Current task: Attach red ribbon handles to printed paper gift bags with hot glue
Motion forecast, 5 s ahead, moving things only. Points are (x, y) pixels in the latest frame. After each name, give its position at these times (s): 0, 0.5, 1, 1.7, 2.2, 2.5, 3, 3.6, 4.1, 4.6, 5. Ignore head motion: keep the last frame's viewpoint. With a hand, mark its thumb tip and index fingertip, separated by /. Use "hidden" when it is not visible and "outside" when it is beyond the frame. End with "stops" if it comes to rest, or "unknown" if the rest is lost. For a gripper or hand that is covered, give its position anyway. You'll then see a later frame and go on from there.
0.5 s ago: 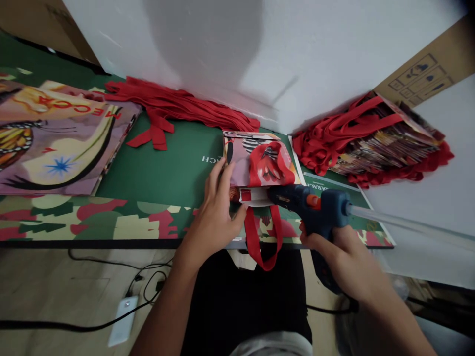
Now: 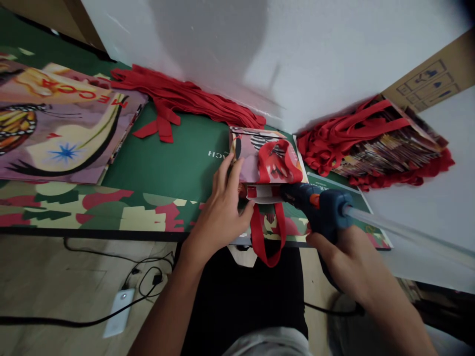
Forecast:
blue hot glue gun: (321, 213) (323, 210) (351, 220) (309, 214) (301, 210) (302, 210) (314, 210) (326, 209) (327, 207) (316, 204) (329, 207)
right hand: (307, 233)/(319, 246) (308, 232)/(312, 238) (335, 237)/(342, 245) (306, 234)/(304, 229) (296, 232)/(298, 230) (295, 231)/(304, 231) (304, 231)/(311, 236) (317, 234)/(321, 238) (317, 228)/(331, 241) (311, 226)/(327, 243) (316, 229)/(336, 248)

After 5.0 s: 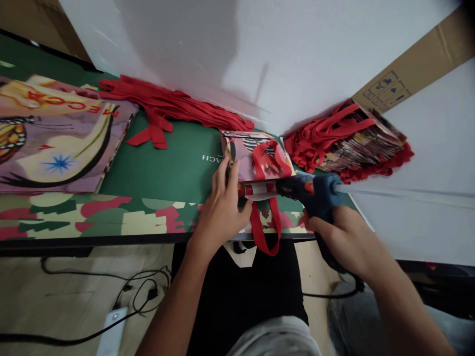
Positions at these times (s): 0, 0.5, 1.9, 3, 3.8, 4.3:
blue hot glue gun: (315, 198) (322, 201) (296, 198) (319, 193) (355, 206) (335, 199)
left hand: (247, 198)/(242, 160) (247, 197)/(243, 159) (248, 197)/(242, 158) (250, 196)/(239, 160) (247, 191)/(238, 159) (246, 187)/(236, 162)
right hand: (306, 218)/(323, 232) (316, 220)/(315, 218) (293, 219)/(296, 219) (318, 215)/(321, 214) (353, 212)/(338, 203) (341, 207)/(342, 218)

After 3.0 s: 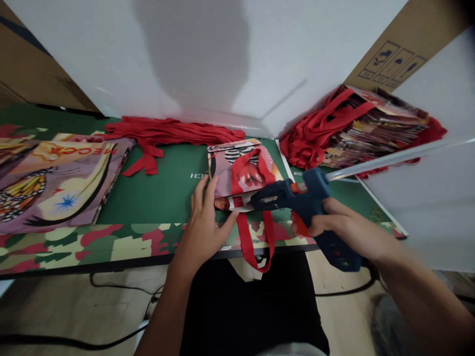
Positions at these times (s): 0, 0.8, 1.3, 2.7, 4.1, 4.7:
blue hot glue gun: (306, 202) (368, 207) (344, 200) stops
left hand: (235, 210)/(219, 175) (233, 205)/(219, 174) (231, 201)/(219, 177) (241, 220)/(241, 197) stops
right hand: (308, 227)/(314, 224) (368, 215)/(349, 204) (353, 209)/(357, 222) (253, 209)/(246, 192) (254, 210)/(250, 193) (255, 213)/(246, 194)

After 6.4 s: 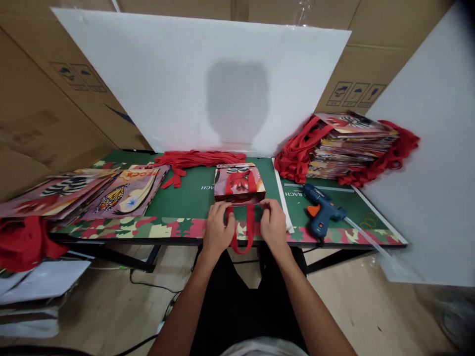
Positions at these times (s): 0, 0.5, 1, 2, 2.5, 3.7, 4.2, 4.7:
printed paper gift bag with red handles: (239, 185) (239, 184) (238, 183) (237, 183) (236, 184) (231, 195) (232, 199) (233, 199)
left hand: (230, 212)/(232, 203) (227, 218)/(227, 204) (221, 215)/(224, 211) (218, 215)/(224, 210) (222, 198)/(205, 177) (219, 210)/(221, 196) (225, 194)/(227, 191) (230, 200)/(228, 196)
right hand: (268, 209)/(256, 201) (257, 213)/(252, 199) (257, 209)/(253, 203) (254, 208)/(254, 201) (253, 195)/(256, 174) (240, 213)/(235, 215) (229, 196)/(229, 195) (226, 195)/(230, 195)

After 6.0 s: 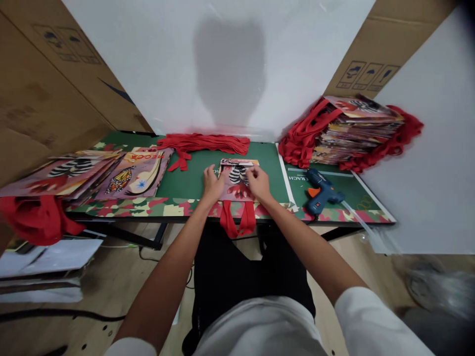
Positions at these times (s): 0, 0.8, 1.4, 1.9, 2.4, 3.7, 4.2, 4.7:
printed paper gift bag with red handles: (238, 181) (270, 221) (262, 230) (256, 238) (270, 268) (284, 284) (281, 282) (279, 285)
left hand: (224, 176)/(218, 164) (241, 225)/(223, 192) (235, 253)/(235, 256) (229, 242)/(226, 245) (238, 250)/(235, 257) (251, 258)/(247, 272) (247, 264)/(242, 274) (242, 272)/(238, 276)
right hand: (249, 171)/(245, 174) (297, 228)/(289, 212) (314, 216)/(306, 204) (306, 269)/(298, 254) (329, 346)/(333, 350) (285, 221)/(270, 213) (283, 222)/(268, 214) (280, 223)/(265, 217)

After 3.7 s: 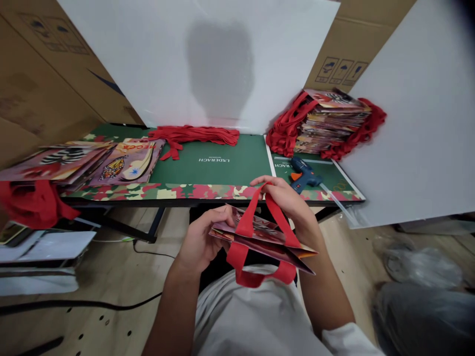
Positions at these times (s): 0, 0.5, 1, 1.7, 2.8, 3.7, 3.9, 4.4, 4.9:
printed paper gift bag with red handles: (260, 237) (257, 236) (256, 238) (255, 252) (255, 251) (259, 249) (259, 251) (264, 258) (266, 256)
left hand: (231, 213)/(228, 227) (227, 217)/(223, 228) (223, 222)/(220, 229) (224, 224)/(223, 231) (228, 219)/(221, 228) (232, 224)/(230, 229) (233, 224)/(230, 229) (236, 227)/(234, 232) (237, 225)/(232, 231)
right hand: (264, 193)/(252, 188) (262, 194)/(250, 189) (261, 195)/(247, 191) (276, 224)/(264, 217) (271, 262)/(274, 264) (291, 265)/(285, 269) (293, 268)/(290, 276) (288, 270)/(294, 274) (286, 257)/(289, 257)

